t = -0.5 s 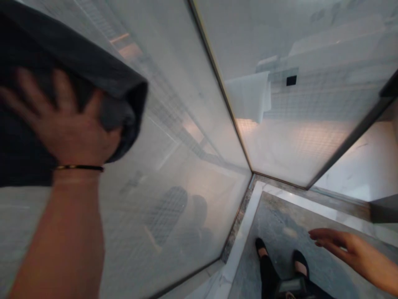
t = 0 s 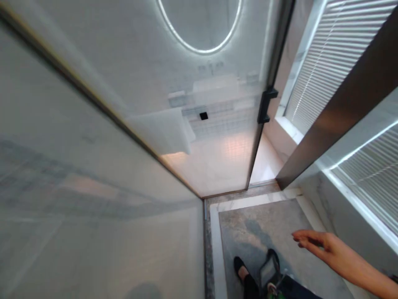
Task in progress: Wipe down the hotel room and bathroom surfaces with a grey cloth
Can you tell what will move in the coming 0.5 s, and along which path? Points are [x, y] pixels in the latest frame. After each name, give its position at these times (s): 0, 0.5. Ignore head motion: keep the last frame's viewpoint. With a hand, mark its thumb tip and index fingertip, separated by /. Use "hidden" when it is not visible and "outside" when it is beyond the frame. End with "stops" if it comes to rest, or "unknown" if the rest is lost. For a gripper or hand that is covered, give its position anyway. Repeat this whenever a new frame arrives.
right hand: [298, 242]/[291, 240] [318, 213]/[307, 213]

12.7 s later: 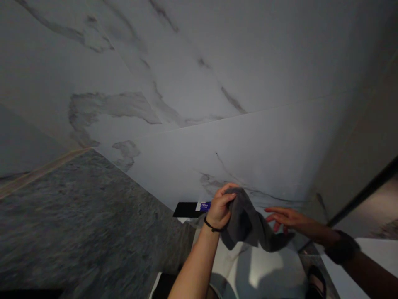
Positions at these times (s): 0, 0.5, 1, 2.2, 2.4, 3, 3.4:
grey cloth: [248, 223] [236, 227] [284, 221] [260, 190] [260, 192] [251, 195] [244, 187]
left hand: [236, 196]/[236, 191] [221, 189]/[223, 189] [211, 146]/[204, 134] [206, 101]/[200, 72] [206, 100]/[201, 72] [207, 96]/[198, 72] [206, 94]/[198, 72]
right hand: [276, 215]/[266, 211] [247, 219]/[250, 222] [299, 192]/[299, 191] [257, 171]/[260, 174] [255, 169]/[257, 173] [250, 165]/[254, 170] [238, 164]/[241, 168]

